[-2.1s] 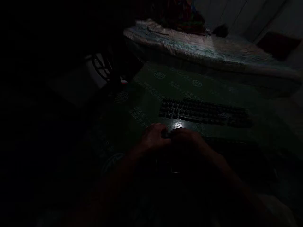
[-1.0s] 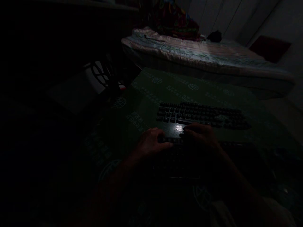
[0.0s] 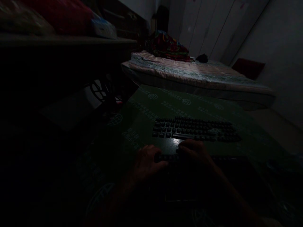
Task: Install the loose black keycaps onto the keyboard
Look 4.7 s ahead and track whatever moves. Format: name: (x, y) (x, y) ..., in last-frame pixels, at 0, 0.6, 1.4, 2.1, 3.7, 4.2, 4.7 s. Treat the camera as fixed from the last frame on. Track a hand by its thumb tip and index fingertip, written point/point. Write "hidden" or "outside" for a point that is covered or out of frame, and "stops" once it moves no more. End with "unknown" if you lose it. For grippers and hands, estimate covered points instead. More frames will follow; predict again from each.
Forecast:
black keycap: (177, 117) (177, 117) (176, 117) (174, 118) (176, 158) (176, 156) (172, 157)
left hand: (164, 163)/(160, 156) (164, 163)/(159, 159) (162, 166)/(160, 161) (163, 165)/(160, 160) (174, 170)/(164, 163) (171, 166)/(163, 160) (170, 164)/(164, 159)
right hand: (180, 148)/(180, 151) (181, 133)/(180, 135) (179, 118)/(177, 118) (177, 118)/(178, 118) (187, 163)/(180, 157) (182, 159)/(175, 156) (178, 163)/(175, 166)

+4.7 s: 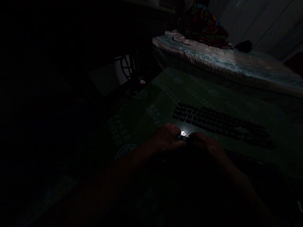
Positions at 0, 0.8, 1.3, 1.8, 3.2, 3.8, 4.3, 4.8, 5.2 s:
right hand: (193, 144)/(188, 147) (191, 147)/(187, 150) (189, 147)/(186, 147) (189, 146)/(185, 146) (207, 132)/(204, 134) (211, 131)/(207, 134) (208, 133)/(205, 135) (210, 120)/(209, 125) (210, 108)/(206, 110)

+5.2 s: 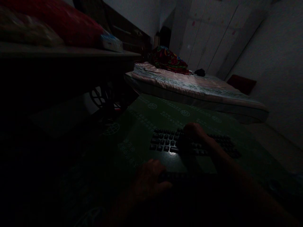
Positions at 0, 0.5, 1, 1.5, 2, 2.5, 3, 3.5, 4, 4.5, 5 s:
black keycap: (179, 129) (180, 128) (180, 128) (180, 126) (185, 167) (186, 170) (178, 171) (175, 174) stops
left hand: (168, 185)/(163, 176) (167, 186)/(164, 176) (168, 188)/(164, 177) (169, 188)/(165, 177) (173, 187)/(167, 176) (172, 185)/(166, 174) (171, 184)/(167, 174) (172, 184)/(167, 174) (173, 184)/(168, 174) (175, 184)/(167, 175) (175, 182)/(167, 174)
right hand: (187, 132)/(184, 134) (183, 130)/(180, 129) (180, 131)/(181, 132) (181, 128)/(180, 128) (190, 169)/(185, 168) (193, 179)/(187, 176) (181, 181)/(177, 184) (180, 182)/(177, 188) (181, 183)/(179, 189) (178, 183)/(175, 184) (180, 183)/(176, 185)

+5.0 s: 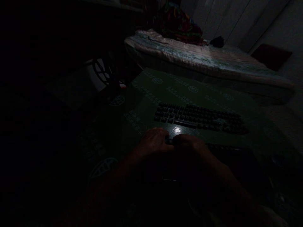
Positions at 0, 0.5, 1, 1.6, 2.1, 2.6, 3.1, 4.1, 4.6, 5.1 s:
black keycap: (174, 141) (182, 142) (182, 142) (182, 142) hidden hidden hidden hidden hidden hidden
right hand: (178, 149)/(174, 150) (193, 132)/(191, 132) (195, 131)/(193, 132) (194, 132)/(192, 132) (194, 132)/(192, 134) (193, 132)/(191, 134) (193, 128)/(191, 130) (190, 106)/(187, 105) (188, 106)/(188, 107) (185, 105)/(187, 106)

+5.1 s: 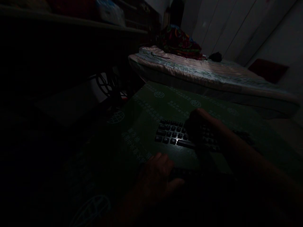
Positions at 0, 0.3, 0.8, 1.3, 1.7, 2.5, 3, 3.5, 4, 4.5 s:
black keycap: (191, 117) (191, 117) (191, 116) (191, 117) (193, 170) (188, 168) (187, 166) (189, 166) (190, 168) (187, 167)
right hand: (190, 121)/(192, 122) (189, 121)/(192, 121) (191, 119)/(192, 119) (192, 120)/(190, 119) (194, 181)/(193, 175) (190, 179)/(186, 176) (191, 183)/(187, 181) (195, 184)/(191, 183) (196, 185)/(193, 183) (192, 184)/(189, 182)

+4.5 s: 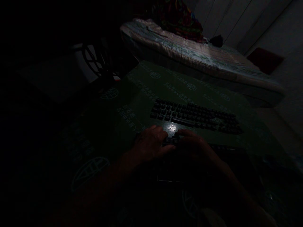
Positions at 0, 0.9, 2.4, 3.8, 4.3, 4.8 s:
left hand: (173, 147)/(164, 141) (175, 144)/(170, 139) (176, 144)/(169, 138) unknown
right hand: (180, 151)/(177, 150) (178, 151)/(177, 151) (197, 132)/(195, 133) (191, 127)/(187, 126) (185, 129)/(182, 130) (183, 129)/(182, 130)

